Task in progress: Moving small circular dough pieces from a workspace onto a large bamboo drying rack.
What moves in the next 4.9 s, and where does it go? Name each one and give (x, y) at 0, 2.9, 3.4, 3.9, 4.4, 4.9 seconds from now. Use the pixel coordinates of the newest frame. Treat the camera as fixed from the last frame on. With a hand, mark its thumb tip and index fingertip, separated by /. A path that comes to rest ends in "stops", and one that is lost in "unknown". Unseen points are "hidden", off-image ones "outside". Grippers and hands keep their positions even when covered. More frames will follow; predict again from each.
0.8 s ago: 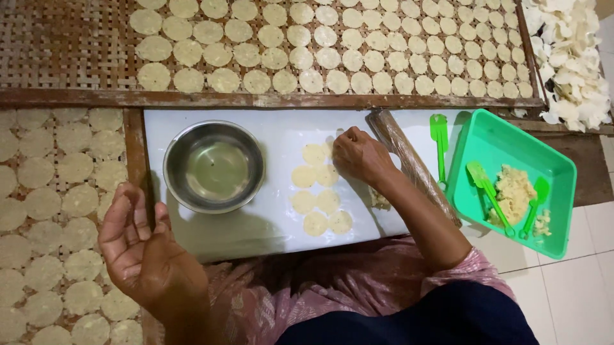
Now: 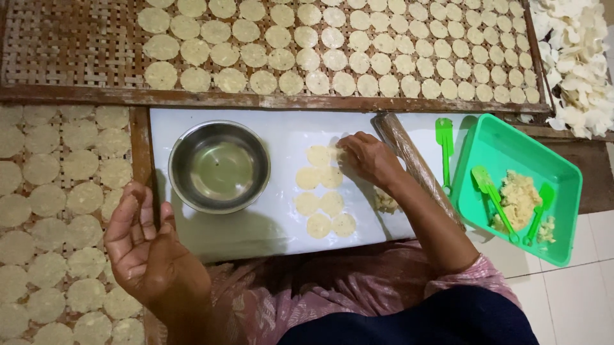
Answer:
thin round dough disc: (337, 150) outside outside hidden hidden hidden
right hand: (346, 154)/(341, 145) outside outside (271, 15)/outside (363, 168)/(358, 159) (330, 182)/(339, 172)

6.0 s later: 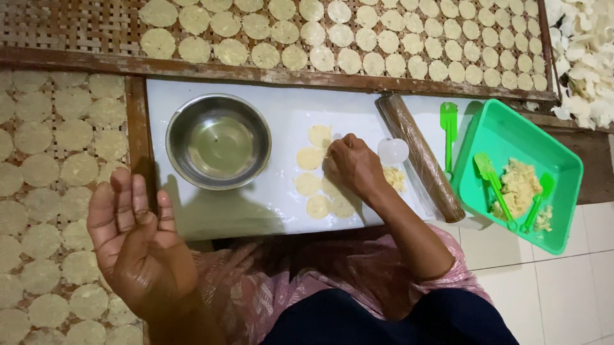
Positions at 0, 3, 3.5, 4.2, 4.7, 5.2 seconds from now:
thin round dough disc: (329, 160) outside outside hidden hidden hidden
right hand: (330, 162)/(333, 155) outside outside (366, 110)/(340, 78) (354, 139)/(330, 114) (336, 156)/(322, 129)

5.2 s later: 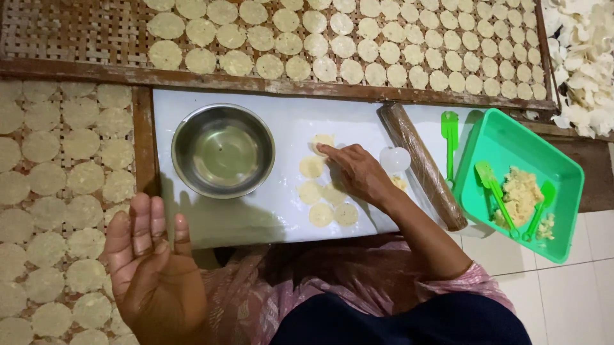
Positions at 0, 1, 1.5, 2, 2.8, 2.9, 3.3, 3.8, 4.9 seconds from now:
left hand: (159, 250)/(123, 213) (158, 247)/(122, 213) (159, 249)/(126, 212) (159, 251)/(123, 213) (160, 255)/(127, 211) (163, 253)/(126, 212) (168, 260)/(130, 216) (165, 259)/(131, 218) (169, 261)/(141, 225)
right hand: (335, 173)/(320, 147) (371, 147)/(367, 133) (425, 141)/(419, 115) (440, 141)/(433, 105) (349, 152)/(356, 152) (339, 157)/(342, 155) (305, 172)/(312, 163) (309, 173)/(308, 160) (321, 169)/(324, 151)

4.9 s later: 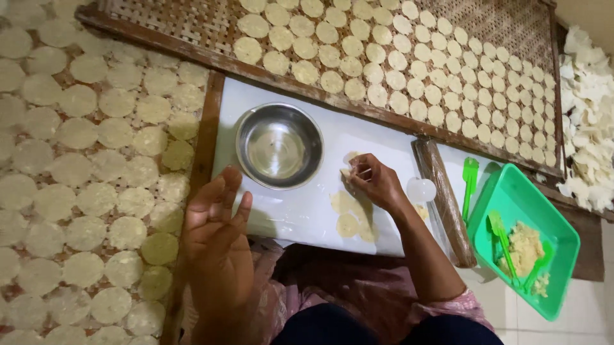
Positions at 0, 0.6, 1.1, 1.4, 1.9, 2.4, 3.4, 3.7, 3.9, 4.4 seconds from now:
thin round dough disc: (347, 175) (329, 111) (183, 9) (206, 23) (215, 30) (214, 35) stops
left hand: (242, 218)/(224, 183) (264, 215)/(263, 175) (273, 218)/(275, 175) (268, 216)/(267, 175) (267, 219)/(267, 176) (259, 212)/(259, 177) (260, 197)/(243, 155) (265, 194)/(247, 153) (266, 192)/(248, 154) (263, 196)/(246, 153)
right hand: (350, 182)/(355, 166) (339, 101)/(333, 93) outside (229, 17)/(221, 6) (235, 26)/(235, 25) (236, 43)/(236, 21) (356, 210)/(363, 201) (351, 210)/(359, 199) (351, 207)/(358, 198) (358, 203)/(358, 195)

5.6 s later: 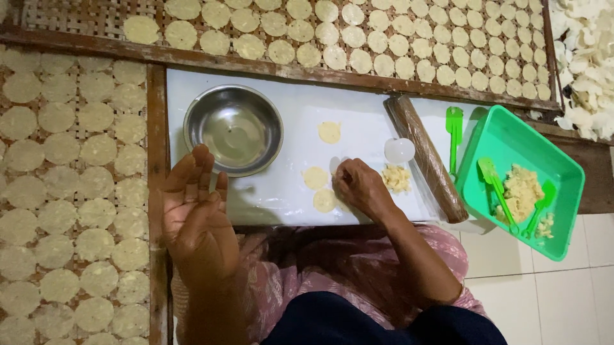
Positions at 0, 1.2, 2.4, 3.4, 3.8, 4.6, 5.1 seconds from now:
thin round dough disc: (339, 178) outside outside stops
thin round dough disc: (329, 132) (329, 132) (329, 132) (338, 129) (340, 128) (338, 123) (357, 108)
left hand: (215, 205)/(193, 158) (249, 200)/(246, 161) (241, 198)/(235, 158) (226, 194)/(202, 160) (234, 196)/(215, 158) stops
right hand: (336, 184)/(342, 180) outside outside (337, 142)/(347, 132) (342, 133)/(341, 121) (347, 126)/(339, 123) (365, 106)/(364, 98)

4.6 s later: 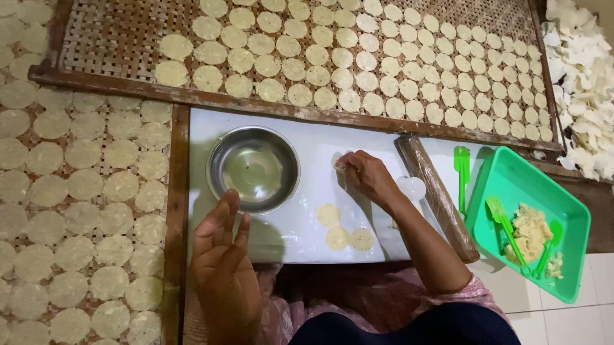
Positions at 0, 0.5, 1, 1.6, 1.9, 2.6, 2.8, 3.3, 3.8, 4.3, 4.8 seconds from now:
thin round dough disc: (340, 166) (357, 152) (288, 57) outside outside outside (168, 0) hidden hidden hidden hidden
left hand: (243, 244)/(229, 204) (242, 241)/(227, 204) (262, 234)/(255, 196) (266, 219)/(259, 200) (263, 221)/(254, 201) (258, 225)/(252, 199) (248, 224)/(241, 203) (212, 247)/(190, 218) (224, 237)/(196, 202) stops
right hand: (349, 167)/(341, 165) (365, 149)/(364, 142) (314, 46)/(305, 41) outside outside outside outside (390, 171)/(387, 160) (356, 241)/(368, 231) (359, 238)/(360, 223) (360, 245)/(355, 241)

